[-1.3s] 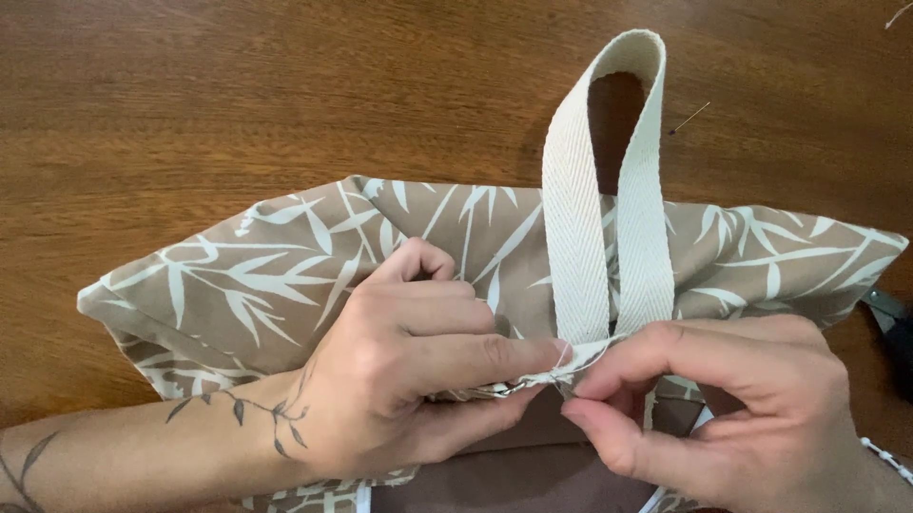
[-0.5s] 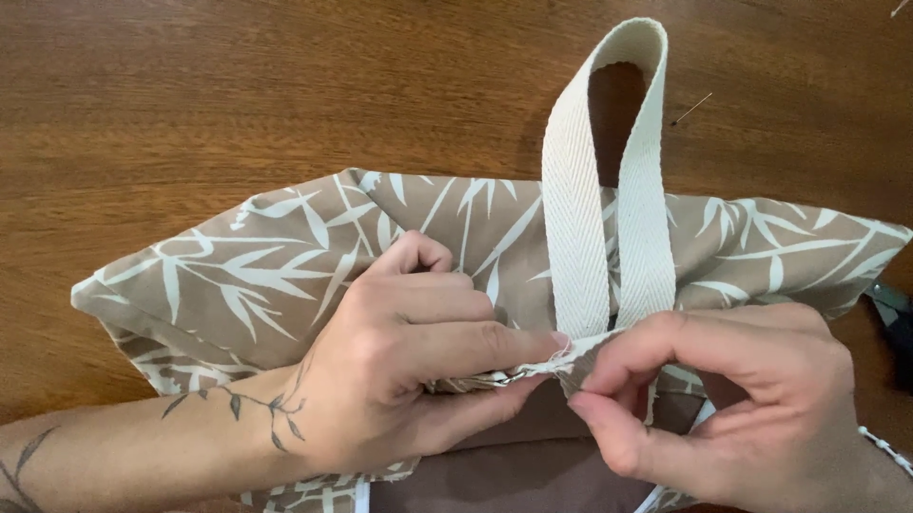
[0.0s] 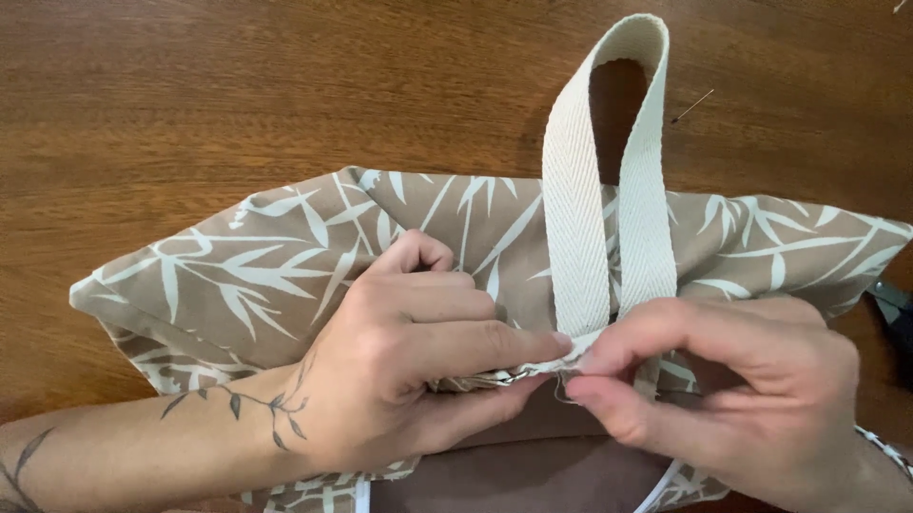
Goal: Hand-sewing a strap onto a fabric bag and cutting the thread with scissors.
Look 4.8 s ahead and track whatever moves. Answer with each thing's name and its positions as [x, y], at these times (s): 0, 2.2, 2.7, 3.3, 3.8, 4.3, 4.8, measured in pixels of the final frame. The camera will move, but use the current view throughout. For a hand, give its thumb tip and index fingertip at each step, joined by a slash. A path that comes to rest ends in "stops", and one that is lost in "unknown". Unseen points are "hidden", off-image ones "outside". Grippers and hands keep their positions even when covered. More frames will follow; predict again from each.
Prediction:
sewing needle with white thread: [571, 372] hidden [590, 393] [589, 381] [582, 380] [582, 388] [584, 380]
left hand: [538, 381]/[562, 347] [560, 410]/[564, 382] [545, 406]/[579, 376] [544, 412]/[576, 377] [537, 414]/[572, 381] [543, 416]/[575, 383] [547, 407]/[577, 379]
right hand: [574, 388]/[594, 374] [785, 336]/[723, 326] [654, 398]/[594, 370] [626, 338]/[594, 370] [656, 437]/[581, 369] [616, 378]/[583, 371] [621, 340]/[593, 390]

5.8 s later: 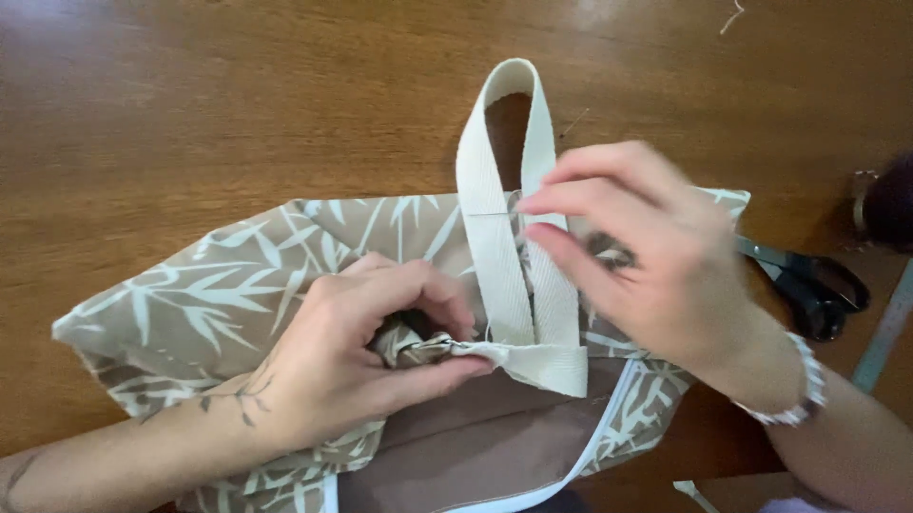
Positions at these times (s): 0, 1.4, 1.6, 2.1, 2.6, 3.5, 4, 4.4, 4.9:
beige leaf-print fabric bag with cream straps: [421, 335] [444, 336] [455, 336] [454, 334] [451, 330] [453, 333] [451, 333] [453, 336] [433, 332]
black-handled scissors: [782, 268] [683, 362] [615, 361] [601, 347] [578, 345] [546, 324] [548, 327] [552, 332] [616, 336]
left hand: [484, 369]/[464, 331] [539, 307]/[515, 326] [534, 313]/[512, 333] [528, 278]/[514, 322] [505, 254]/[512, 312] [583, 275]/[493, 325] [572, 265]/[489, 317] [576, 264]/[488, 317] [607, 221]/[570, 225]
right hand: [532, 226]/[535, 206] [676, 461]/[710, 402] [635, 471]/[685, 422] [629, 464]/[708, 433] [617, 454]/[680, 422] [588, 440]/[631, 378] [591, 441]/[636, 375] [589, 444]/[650, 403] [634, 448]/[678, 376]

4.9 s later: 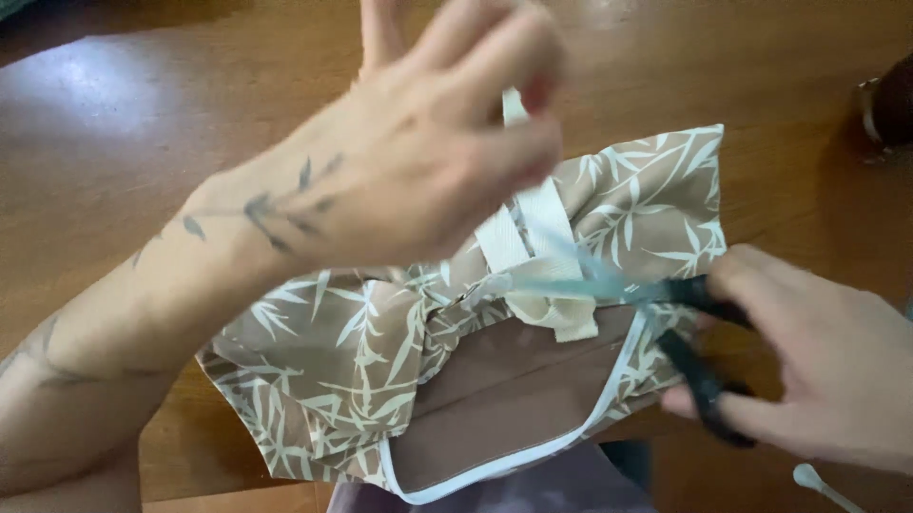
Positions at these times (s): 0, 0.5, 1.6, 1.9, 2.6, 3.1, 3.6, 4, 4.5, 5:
beige leaf-print fabric bag with cream straps: [468, 306] [468, 306] [468, 306] [468, 306] [455, 322] [458, 316] [471, 300] stops
black-handled scissors: [642, 295] [774, 180] [743, 119] stops
sewing needle with white thread: hidden [480, 197] [480, 197] [480, 197] [604, 34] [540, 197] [494, 314] [484, 316] [474, 312] [475, 315]
left hand: [534, 154]/[507, 164] outside [546, 209]/[484, 194] [485, 371]/[463, 268] [473, 309]/[481, 314] [474, 317]/[481, 299] [442, 308]/[473, 309] [449, 316]/[473, 306] [450, 318]/[473, 308] [442, 310]/[474, 309]
right hand: [669, 395]/[705, 319] [810, 242]/[837, 226] [581, 224]/[549, 223] [492, 180]/[473, 175] outside/[609, 16] [522, 190]/[515, 206] [491, 266]/[482, 292] [484, 253]/[474, 290] [488, 245]/[468, 292] [491, 246]/[466, 293]

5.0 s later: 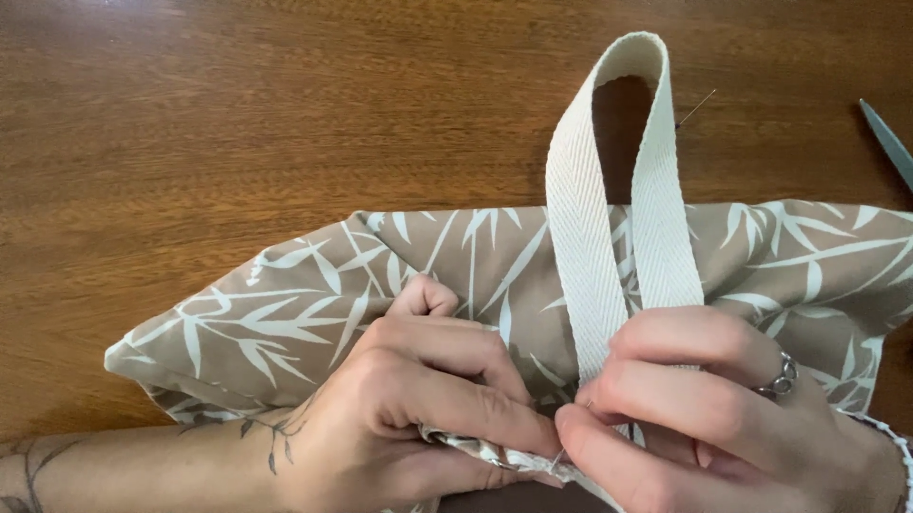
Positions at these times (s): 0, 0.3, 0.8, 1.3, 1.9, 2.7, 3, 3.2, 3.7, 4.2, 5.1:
sewing needle with white thread: [561, 453] [563, 453] [561, 446] [559, 445] [533, 481] [565, 427] [561, 429] [559, 429] [639, 398] hidden hidden
left hand: [526, 463]/[564, 450] [527, 461]/[562, 450] [531, 469]/[557, 447] [536, 469]/[559, 445] [539, 463]/[547, 430] [531, 437]/[545, 401] [532, 440]/[547, 407] [531, 442]/[547, 411] [536, 429]/[543, 403] [537, 414]/[539, 392] [563, 475]/[573, 433]
right hand: [606, 361]/[556, 426] [607, 370]/[568, 423] [591, 416]/[564, 427] [598, 371]/[563, 419] [589, 490]/[562, 466] [586, 486]/[628, 479] [555, 433]/[581, 437] [550, 432]/[577, 432] [667, 407]/[653, 399] [850, 346]/[893, 404] [789, 276]/[739, 282]

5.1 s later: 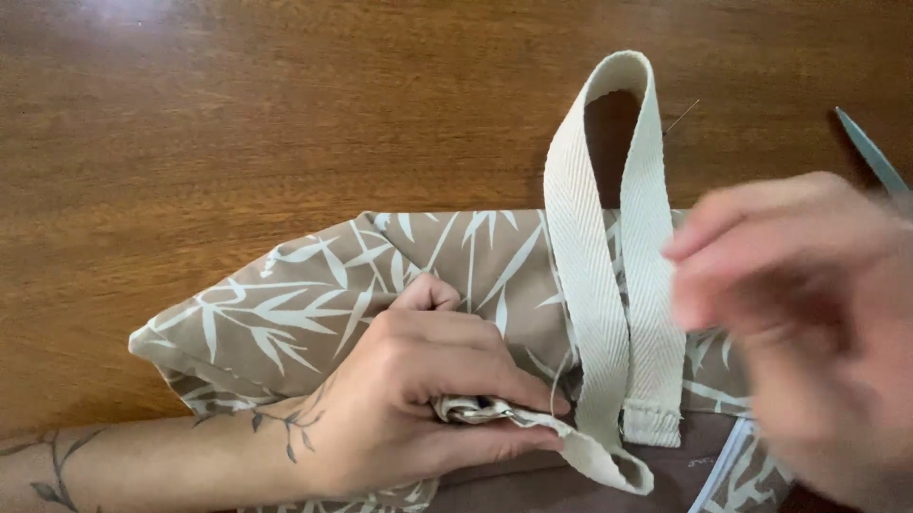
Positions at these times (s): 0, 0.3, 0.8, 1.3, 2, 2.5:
beige leaf-print fabric bag with cream straps: [506, 359] [508, 344] stops
sewing needle with white thread: hidden [556, 433] [550, 419] [547, 419] [533, 440] hidden
left hand: [549, 452]/[559, 413] [535, 451]/[554, 419] [527, 444]/[545, 421] [526, 445]/[547, 420] [526, 444]/[539, 420] [524, 405]/[532, 371]
right hand: [754, 264]/[709, 271] [575, 396]/[560, 405] [575, 354]/[547, 397] [585, 402]/[547, 411] [604, 435]/[560, 416] [600, 502]/[578, 470]

